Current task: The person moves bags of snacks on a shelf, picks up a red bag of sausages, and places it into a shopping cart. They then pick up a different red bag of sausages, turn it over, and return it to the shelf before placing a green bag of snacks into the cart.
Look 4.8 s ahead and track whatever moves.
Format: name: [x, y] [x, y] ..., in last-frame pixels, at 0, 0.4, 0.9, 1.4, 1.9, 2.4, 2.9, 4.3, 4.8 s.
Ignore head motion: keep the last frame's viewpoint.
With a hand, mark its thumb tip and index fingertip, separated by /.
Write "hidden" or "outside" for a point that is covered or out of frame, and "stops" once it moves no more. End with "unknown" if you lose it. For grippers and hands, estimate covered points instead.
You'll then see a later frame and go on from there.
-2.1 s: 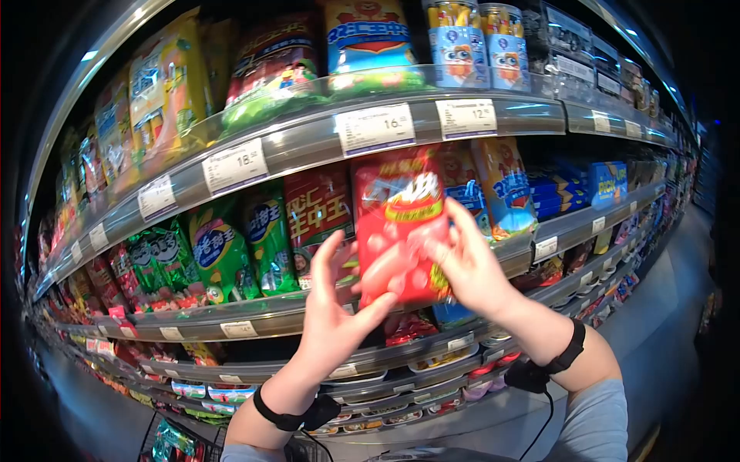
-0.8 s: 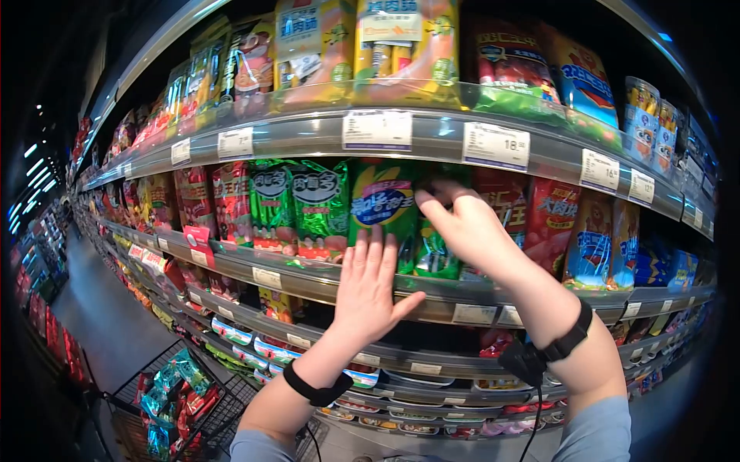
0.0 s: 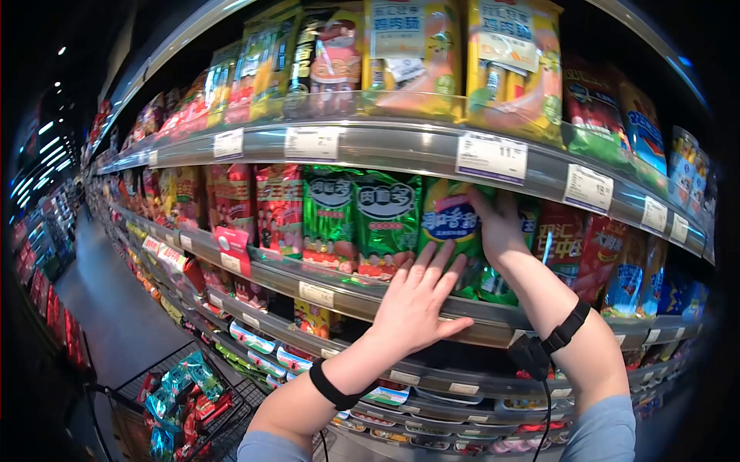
green corn sausage bag: [452, 229] [456, 231] [459, 233] [446, 228] [446, 235] [461, 233] [482, 236] [489, 238] [491, 236]
green corn sausage bag: [515, 248] [515, 249] [512, 247] [503, 231] [499, 241] [494, 230] hidden hidden hidden
shiny green sausage bag: [386, 223] [386, 223] [386, 223] [366, 223] [364, 223] [381, 227] [381, 227] [403, 224] [399, 227]
left hand: [470, 319]/[461, 256] [469, 319]/[458, 257] [468, 319]/[458, 258] [449, 329]/[443, 277] [452, 326]/[447, 277] [490, 323]/[477, 263] [479, 274]/[453, 227] [459, 310]/[460, 269] [472, 294]/[470, 252]
right hand: [476, 186]/[488, 170] [537, 236]/[551, 206] [511, 234]/[537, 207] [492, 270]/[511, 231] [494, 260]/[509, 224] [490, 220]/[494, 189] [503, 192]/[506, 184] [425, 183]/[438, 184] [481, 232]/[524, 212]

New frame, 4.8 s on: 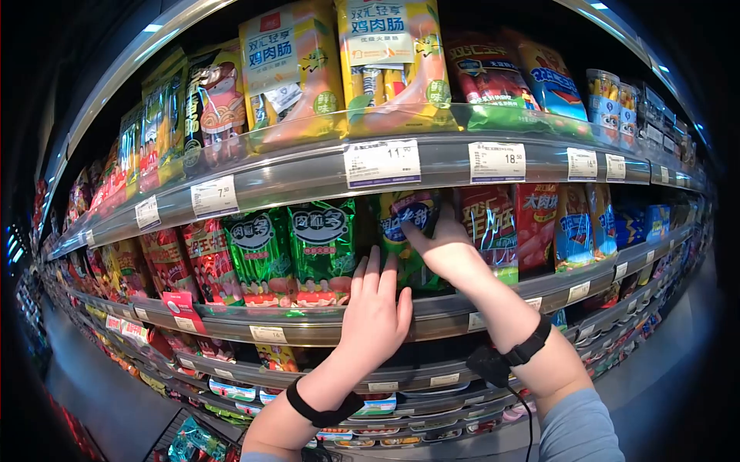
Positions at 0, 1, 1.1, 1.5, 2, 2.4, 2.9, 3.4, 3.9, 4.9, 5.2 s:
red and green sausage bag: [489, 233] [489, 233] [489, 233] [489, 233] [478, 231] [482, 234] [475, 236] [472, 237] [469, 237] [447, 234] [458, 235]
left hand: [410, 295]/[394, 256] [423, 287]/[392, 242] [418, 287]/[386, 244] [414, 283]/[389, 238] [491, 227]/[463, 208] [470, 209]/[471, 201] [470, 200]/[467, 199] [467, 206]/[465, 202] [451, 223]/[452, 214] [437, 169]/[461, 189] [445, 172]/[465, 185]
right hand: [403, 233]/[444, 199] [397, 238]/[418, 208] [393, 229]/[418, 204] [474, 257]/[490, 220] [488, 253]/[508, 229] [500, 256]/[511, 231] [498, 257]/[497, 231] [491, 245]/[508, 216] [497, 253]/[503, 213] [473, 235]/[493, 201] [476, 229]/[489, 207]

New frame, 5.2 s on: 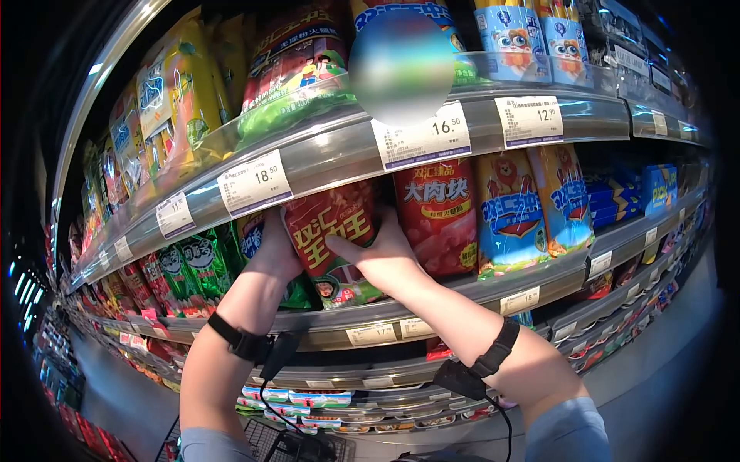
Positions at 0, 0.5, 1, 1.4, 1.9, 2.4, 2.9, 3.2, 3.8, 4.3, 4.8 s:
red chunky sausage bag: [438, 217] [438, 217] [438, 217] [438, 217] [417, 222] [419, 211] [421, 214] [424, 215] [420, 213] [424, 210] [425, 210]
red and green sausage bag: [333, 243] [347, 242] [349, 239] [349, 238] [341, 243] [334, 241] stops
left hand: [288, 181]/[332, 185] [307, 194]/[331, 191] [319, 228]/[329, 230] [320, 252]/[308, 236] [328, 292]/[288, 242] [421, 278]/[400, 224] [428, 276]/[404, 221] [434, 280]/[408, 224] [434, 287]/[407, 234] [441, 281]/[426, 244] [445, 231]/[394, 199]
right hand: [330, 240]/[370, 204] [330, 232]/[348, 209] [340, 266]/[365, 217] [399, 283]/[403, 222] [430, 253]/[426, 177] [416, 192]/[456, 175] [408, 195]/[464, 155] [411, 177]/[447, 148] [414, 247]/[456, 204] [418, 258]/[446, 237] [451, 259]/[469, 219]

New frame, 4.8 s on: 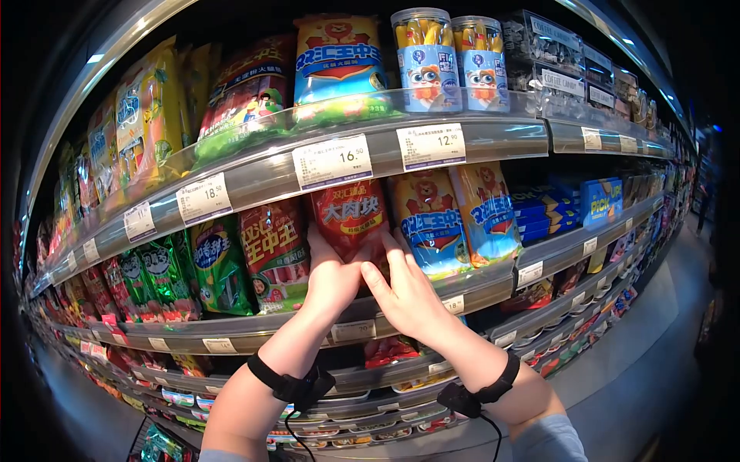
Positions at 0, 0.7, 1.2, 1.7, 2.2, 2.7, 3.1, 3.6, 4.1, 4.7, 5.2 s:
left hand: [368, 244]/[324, 216] [355, 241]/[314, 222] [353, 327]/[351, 294] outside outside outside unknown
right hand: [367, 267]/[388, 233] [357, 261]/[380, 225] [408, 326]/[402, 285] [413, 323]/[397, 286] [413, 326]/[392, 291] [345, 406]/[327, 385] outside outside outside/[170, 460] outside outside

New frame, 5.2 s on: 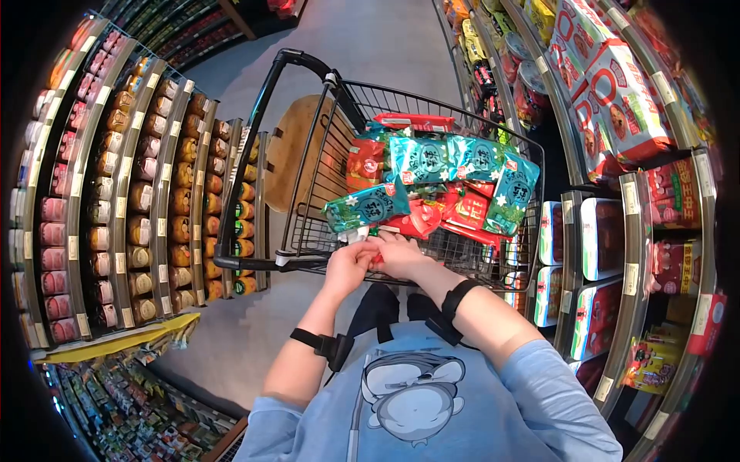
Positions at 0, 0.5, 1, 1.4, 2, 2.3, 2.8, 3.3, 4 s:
red chunky sausage bag: [379, 246] [449, 240] [403, 229] [422, 270] [479, 355] [512, 422] outside outside outside
left hand: [369, 257]/[373, 247] [353, 256]/[361, 254] [412, 279]/[425, 233] [403, 336]/[435, 269] [440, 333]/[479, 283] [517, 379]/[543, 350] [528, 459]/[535, 448] outside outside
right hand: [375, 268]/[371, 235] [474, 234]/[464, 217] [457, 332]/[431, 293] [495, 293]/[506, 216] [503, 363]/[503, 340] [537, 426]/[553, 406] outside outside outside

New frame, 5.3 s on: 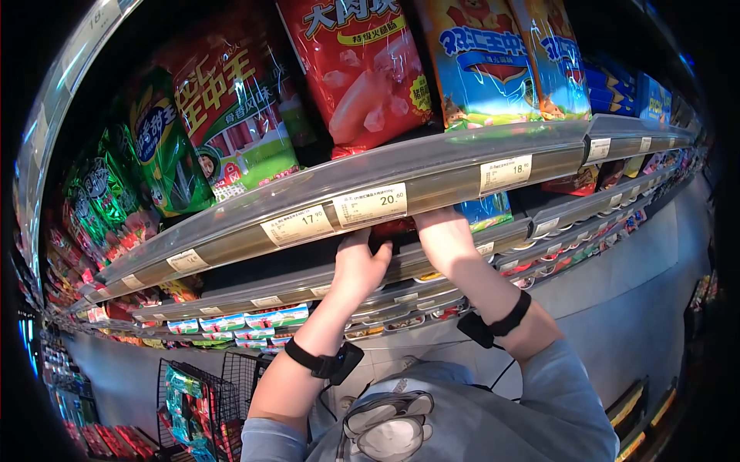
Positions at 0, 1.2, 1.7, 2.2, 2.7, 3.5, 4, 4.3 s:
red chunky sausage bag: hidden hidden [209, 437] [209, 437] [209, 438] [143, 443] [137, 440] [136, 441]
left hand: [383, 245]/[372, 219] [261, 402]/[254, 393] outside outside outside [142, 450]/[144, 440] [137, 446]/[132, 432] [144, 445]/[135, 430]
right hand: [421, 226]/[414, 206] [312, 354]/[299, 351] [234, 423]/[230, 421] [196, 437]/[200, 434] [210, 433]/[218, 433] [160, 446]/[162, 446] [137, 416]/[137, 410] [120, 425]/[127, 428]

